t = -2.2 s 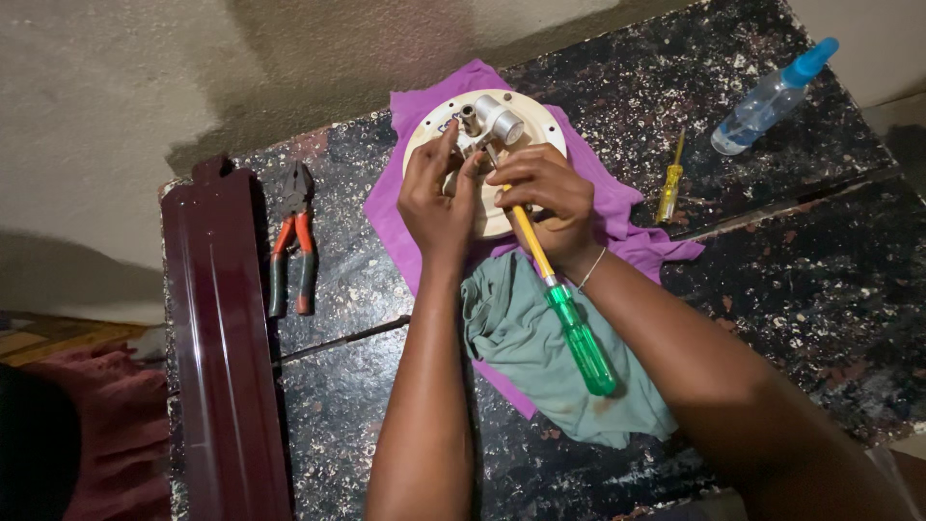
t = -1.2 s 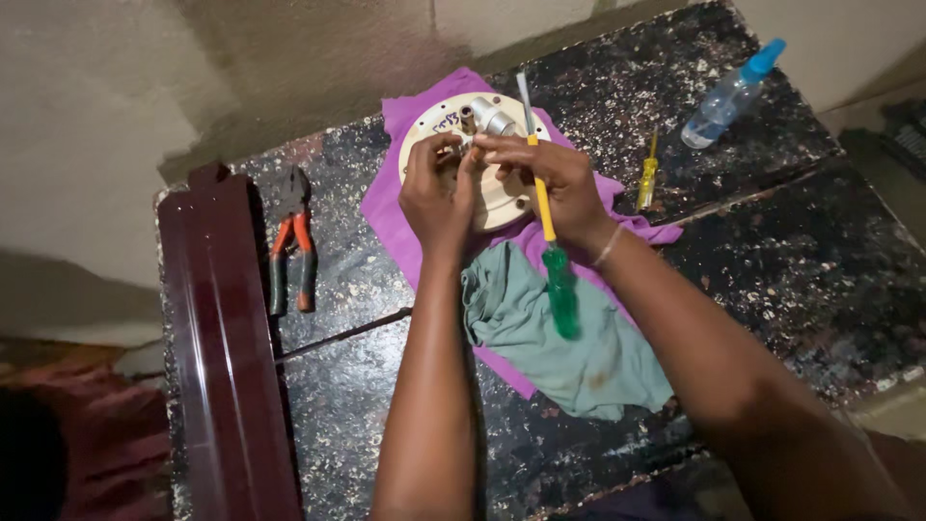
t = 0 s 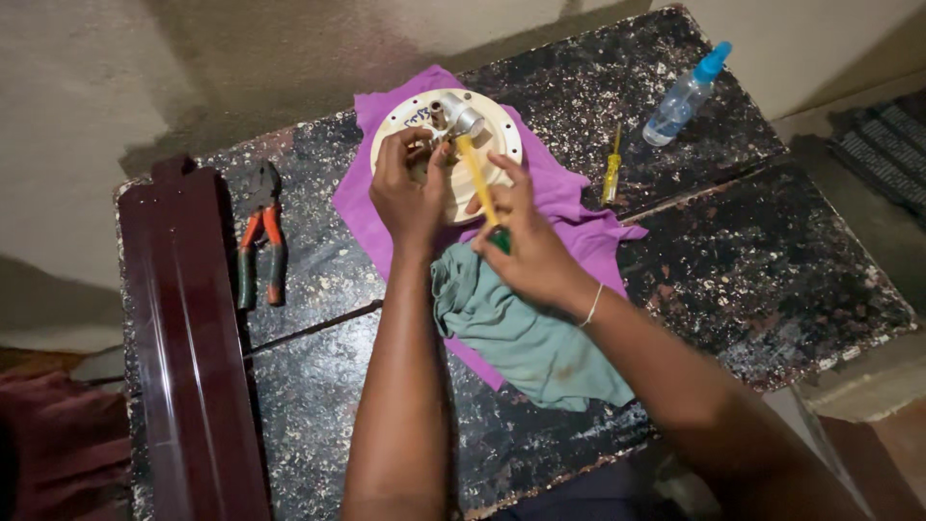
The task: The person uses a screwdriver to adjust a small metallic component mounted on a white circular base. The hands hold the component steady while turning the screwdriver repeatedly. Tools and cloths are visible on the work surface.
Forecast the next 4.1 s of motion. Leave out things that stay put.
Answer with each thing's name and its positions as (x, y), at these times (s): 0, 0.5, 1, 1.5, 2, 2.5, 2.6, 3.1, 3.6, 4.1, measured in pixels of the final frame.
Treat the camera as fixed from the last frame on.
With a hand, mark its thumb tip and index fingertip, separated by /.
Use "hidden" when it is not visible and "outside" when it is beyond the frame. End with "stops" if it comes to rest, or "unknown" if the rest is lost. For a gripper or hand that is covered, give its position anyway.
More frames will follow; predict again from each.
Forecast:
long screwdriver with green handle and yellow shaft: (486, 205) (585, 275) (597, 300) (552, 176) (552, 196) (561, 178) (561, 183) stops
right hand: (477, 243)/(482, 169) (573, 197)/(584, 191) (604, 311)/(611, 292) (559, 189)/(552, 168) (569, 213)/(560, 195) (583, 196)/(569, 186) (585, 205)/(569, 190) (579, 201)/(564, 190) stops

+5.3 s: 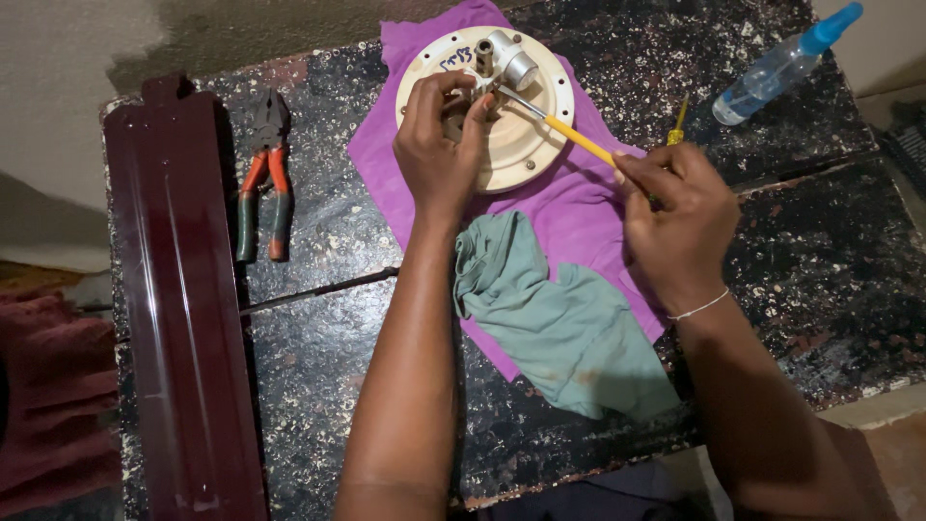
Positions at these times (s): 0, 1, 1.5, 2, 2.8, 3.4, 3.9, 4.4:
long screwdriver with green handle and yellow shaft: (606, 158) (605, 157) (607, 159) (614, 148) (617, 159) (612, 167) (637, 159) (629, 148)
left hand: (488, 97)/(467, 84) (487, 98)/(465, 85) (485, 96)/(464, 82) (483, 96)/(463, 80) (496, 104)/(484, 81) (548, 155)/(562, 124) (545, 153)/(564, 130) (494, 109)/(461, 67)
right hand: (625, 176)/(621, 153) (624, 175)/(621, 154) (620, 173)/(629, 147) (627, 171)/(633, 153) (619, 172)/(622, 159) (605, 179)/(617, 164) (671, 191)/(694, 168) (673, 184)/(687, 166)

